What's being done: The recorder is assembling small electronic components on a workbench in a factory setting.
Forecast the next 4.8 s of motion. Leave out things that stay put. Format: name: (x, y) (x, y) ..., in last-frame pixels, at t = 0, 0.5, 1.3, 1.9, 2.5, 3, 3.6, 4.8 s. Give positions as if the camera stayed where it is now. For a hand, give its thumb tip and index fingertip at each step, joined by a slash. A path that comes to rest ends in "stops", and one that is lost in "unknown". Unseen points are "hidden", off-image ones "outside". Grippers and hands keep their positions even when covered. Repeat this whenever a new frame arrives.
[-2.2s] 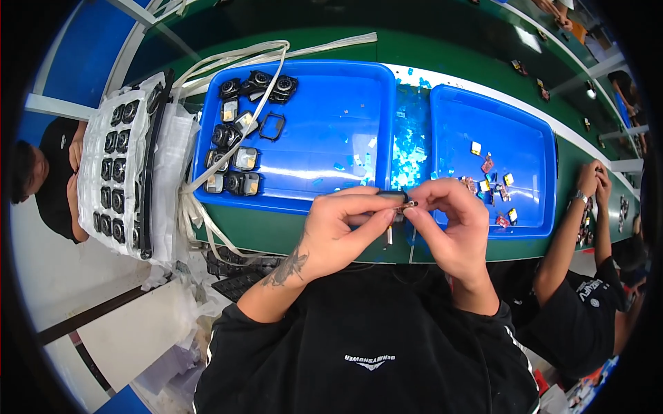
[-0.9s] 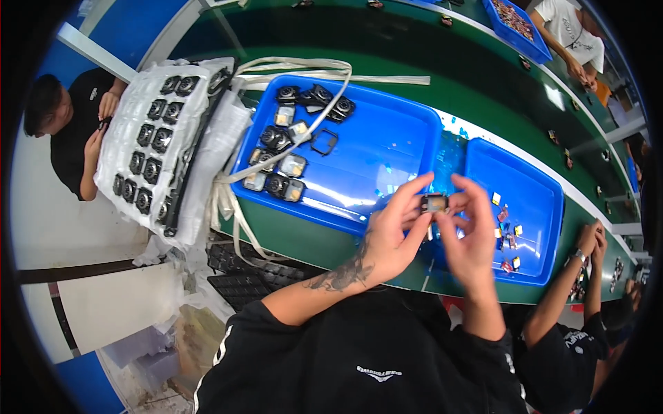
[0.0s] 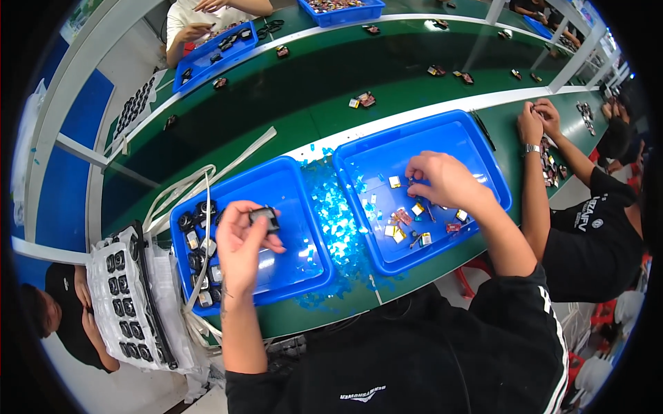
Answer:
black watch casing: (263, 218) (308, 233) (330, 250) (313, 253) (310, 260) (291, 242) (318, 261) (316, 262)
red circuit board with battery: (411, 184) (408, 189) (367, 251) (349, 248) (346, 261) (361, 265) (347, 262) (332, 274)
left hand: (260, 216)/(259, 207) (311, 238)/(310, 214) (368, 267)/(365, 256) (349, 256)/(345, 248) (332, 258)/(330, 240) (291, 240)/(292, 224) (325, 261)/(323, 248) (324, 275)/(322, 246)
right hand: (414, 191)/(415, 178) (419, 195)/(420, 189) (370, 246)/(373, 237) (353, 254)/(357, 250) (363, 247)/(358, 236) (364, 267)/(358, 258) (351, 259)/(344, 252) (336, 268)/(334, 263)

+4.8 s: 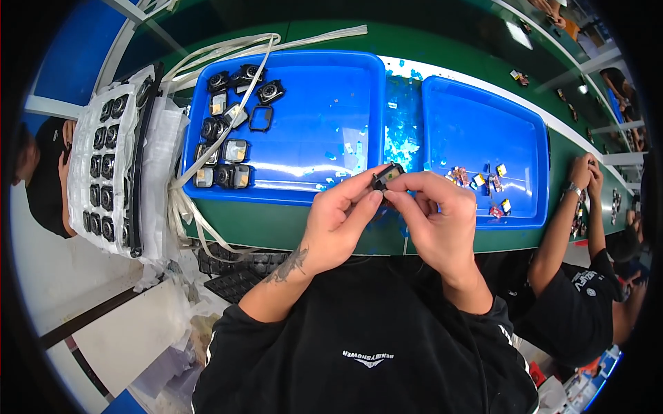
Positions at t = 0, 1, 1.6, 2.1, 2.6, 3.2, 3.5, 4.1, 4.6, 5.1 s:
black watch casing: (387, 176) (388, 181) (383, 158) (387, 172) (384, 182) (378, 182) (385, 165) (476, 45) stops
red circuit board with battery: (385, 199) (391, 196) (395, 185) (401, 196) (404, 193) (372, 194) (381, 178) (474, 47) stops
black watch casing: (225, 176) (225, 176) (225, 176) (225, 176) (225, 176) (225, 176) (225, 176) (216, 168) (308, 159) (351, 170)
red circuit board with battery: hidden hidden hidden hidden hidden hidden hidden hidden (459, 178) (469, 166)
left hand: (377, 197)/(385, 164) (376, 201)/(384, 172) (370, 173)/(377, 143) (381, 199)/(394, 176) (383, 206)/(390, 181) (376, 198)/(369, 156) (371, 191)/(353, 147) (212, 172)/(209, 157) (302, 156)/(304, 131) (345, 166)/(348, 142)
right hand: (395, 194)/(396, 187) (394, 195)/(407, 195) (408, 190)/(426, 167) (414, 201)/(413, 191) (401, 201)/(411, 185) (390, 192)/(405, 162) (398, 168)/(399, 132) (454, 50)/(461, 39) (479, 194)/(482, 184) (488, 182)/(491, 176)

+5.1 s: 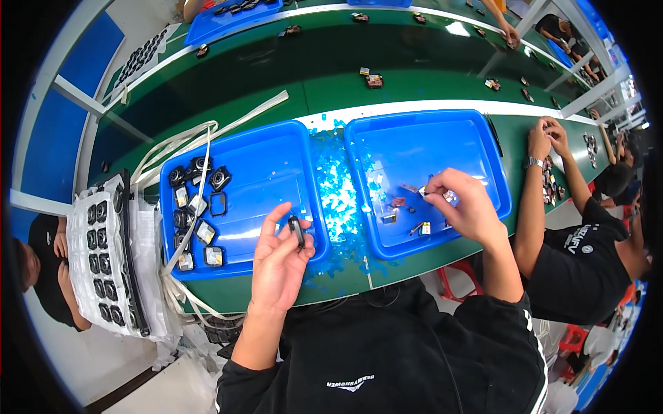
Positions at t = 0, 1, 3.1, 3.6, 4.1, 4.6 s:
black watch casing: (296, 232) (330, 218) (329, 207) (328, 212) (331, 215) (325, 215)
red circuit board with battery: (408, 190) (348, 219) (333, 227) (333, 227) (337, 237) (338, 241)
left hand: (291, 229)/(290, 207) (348, 229)/(353, 222) (322, 223)/(318, 195) (331, 233)/(327, 205) (333, 237)/(330, 208) (318, 230)/(304, 197)
right hand: (433, 198)/(433, 192) (373, 226)/(373, 221) (352, 226)/(344, 214) (341, 221)/(340, 216) (339, 224)/(344, 218) (359, 240)/(365, 207)

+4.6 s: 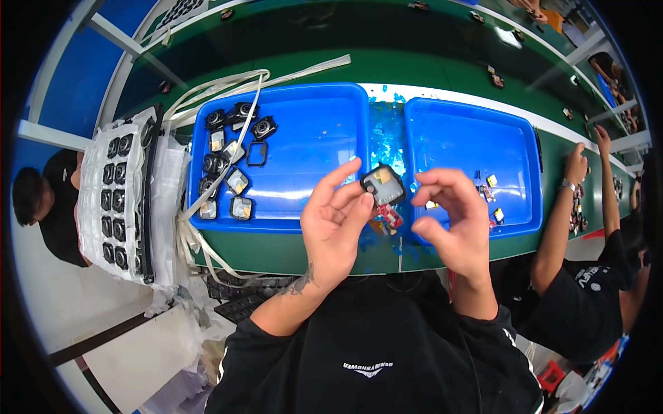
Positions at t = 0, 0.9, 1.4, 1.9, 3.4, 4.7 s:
black watch casing: (382, 185) (410, 213) (405, 203) (397, 138) (455, 63) (455, 63)
red circuit board with battery: (388, 215) (422, 226) (414, 215) (400, 150) (453, 66) (453, 66)
black watch casing: (237, 182) (237, 182) (237, 182) (237, 182) (348, 178) (358, 196)
red circuit board with battery: hidden hidden hidden hidden (421, 209) (393, 212)
left hand: (368, 199)/(358, 162) (384, 224)/(392, 209) (386, 221)/(392, 195) (342, 189)/(334, 161) (347, 181)/(346, 155) (381, 218)/(381, 210)
right hand: (408, 218)/(421, 186) (412, 219)/(416, 213) (403, 215)/(421, 201) (417, 137)/(415, 109) (447, 197)/(450, 191) (403, 208)/(403, 205)

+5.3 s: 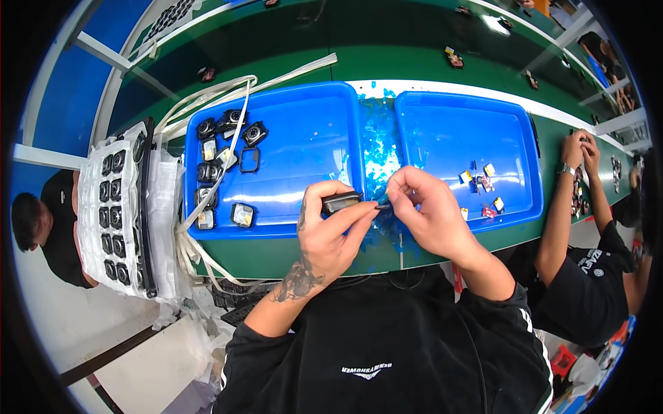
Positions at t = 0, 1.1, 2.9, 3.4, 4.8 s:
black watch casing: (341, 203) (364, 176) (380, 185) (382, 188) (381, 205)
red circuit board with battery: (382, 207) (358, 222) (377, 223) (385, 225) (390, 219)
left hand: (365, 212)/(369, 203) (368, 173)/(361, 165) (380, 205)/(385, 170) (380, 206)/(386, 174) (371, 212)/(377, 176)
right hand: (390, 191)/(396, 193) (403, 204)/(408, 191) (393, 197)/(393, 192) (393, 201)/(395, 196) (409, 222)/(410, 209)

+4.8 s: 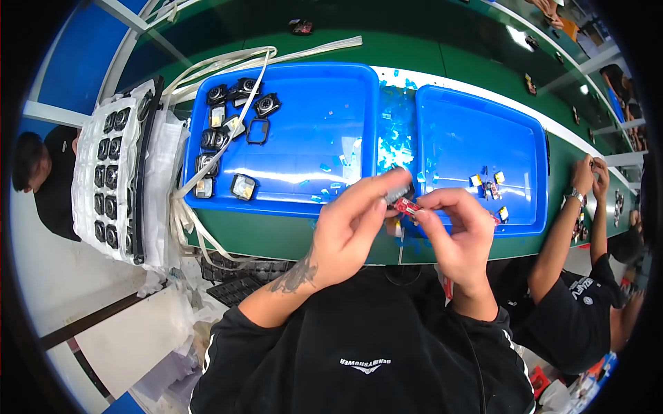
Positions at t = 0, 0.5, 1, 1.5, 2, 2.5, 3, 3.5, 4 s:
black watch casing: (397, 193) (384, 195) (375, 205) (392, 201) (365, 179) (433, 58) (469, 54) stops
red circuit board with battery: (407, 208) (404, 222) (402, 213) (396, 211) (369, 187) (429, 61) (465, 56) stops
black watch casing: (243, 187) (243, 187) (243, 187) (243, 187) (243, 187) (253, 188) (339, 166) (409, 175) (403, 171)
red circuit board with battery: hidden hidden hidden hidden hidden (457, 220) (456, 215) (446, 201) (426, 185)
left hand: (379, 200)/(390, 164) (388, 228)/(400, 203) (385, 227)/(385, 219) (385, 222)/(394, 188) (378, 199)/(365, 155) (253, 189)/(251, 177) (338, 164)/(336, 139) (429, 209)/(434, 186) (423, 187)/(431, 182)
right hand: (415, 217)/(419, 202) (419, 225)/(414, 215) (410, 217)/(409, 214) (402, 215)/(417, 189) (390, 198)/(396, 160) (430, 65)/(444, 50) (464, 226)/(465, 211) (453, 204)/(452, 193) (430, 203)/(442, 190)

